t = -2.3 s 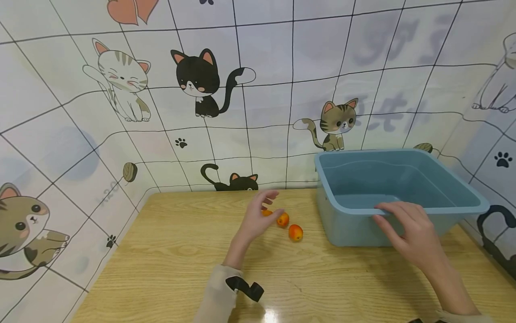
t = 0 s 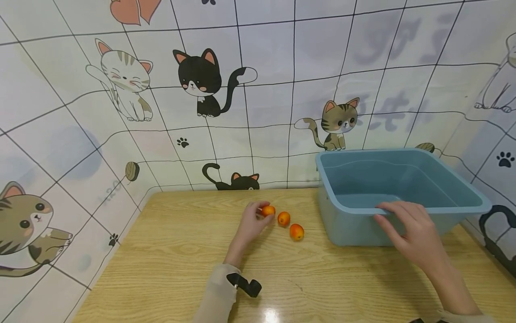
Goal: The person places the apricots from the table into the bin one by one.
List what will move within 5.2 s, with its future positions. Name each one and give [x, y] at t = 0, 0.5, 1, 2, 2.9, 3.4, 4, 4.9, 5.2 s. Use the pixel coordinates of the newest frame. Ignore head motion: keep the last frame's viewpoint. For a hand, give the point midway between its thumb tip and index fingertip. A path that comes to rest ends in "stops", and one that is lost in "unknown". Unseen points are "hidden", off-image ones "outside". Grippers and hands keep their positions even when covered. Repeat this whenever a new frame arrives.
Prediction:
orange apricot: [268, 211] [272, 205] [280, 199] [303, 192] [337, 187] [349, 189] hidden hidden hidden
left hand: [275, 210] [280, 204] [287, 198] [312, 190] [346, 187] [358, 186] [356, 187] [326, 193] [314, 194]

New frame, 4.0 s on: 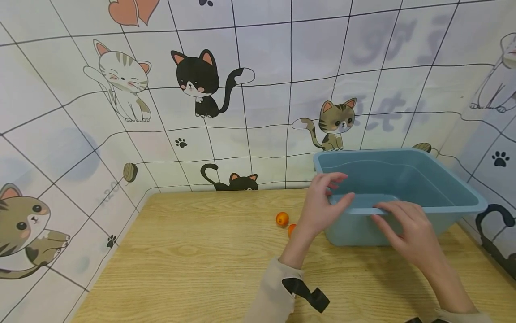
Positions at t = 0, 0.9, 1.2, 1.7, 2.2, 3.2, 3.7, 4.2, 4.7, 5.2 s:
orange apricot: [282, 219] [282, 219] [282, 219] [282, 219] [282, 219] [281, 217] [280, 215] [280, 209] [288, 198] [303, 193]
left hand: [354, 187] [324, 193] [313, 194] [300, 197] [294, 202] [290, 214] [288, 215] [287, 208] [295, 197] [311, 192]

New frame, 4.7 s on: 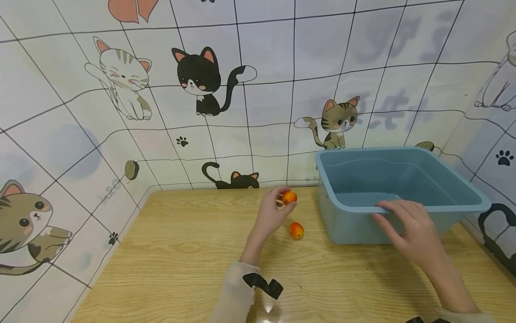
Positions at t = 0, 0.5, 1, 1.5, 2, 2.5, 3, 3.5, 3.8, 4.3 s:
orange apricot: [289, 197] [305, 192] [323, 191] [338, 187] [351, 202] hidden hidden hidden hidden hidden
left hand: [297, 196] [313, 191] [332, 190] [346, 188] [352, 188] [346, 191] [334, 195] [323, 200] [317, 205] [308, 211]

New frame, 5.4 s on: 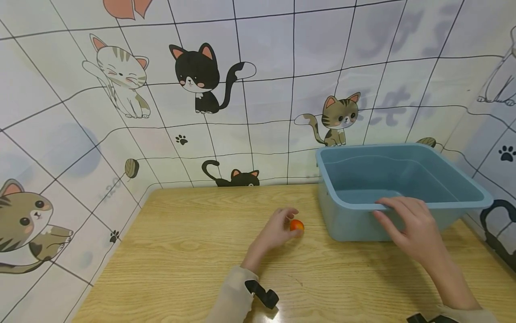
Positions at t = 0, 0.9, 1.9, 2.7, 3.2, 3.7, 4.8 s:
orange apricot: [297, 226] [296, 223] [299, 209] [310, 200] [325, 194] [335, 191] hidden
left hand: [304, 223] [303, 224] [307, 208] [318, 198] [332, 191] [343, 188] [357, 187]

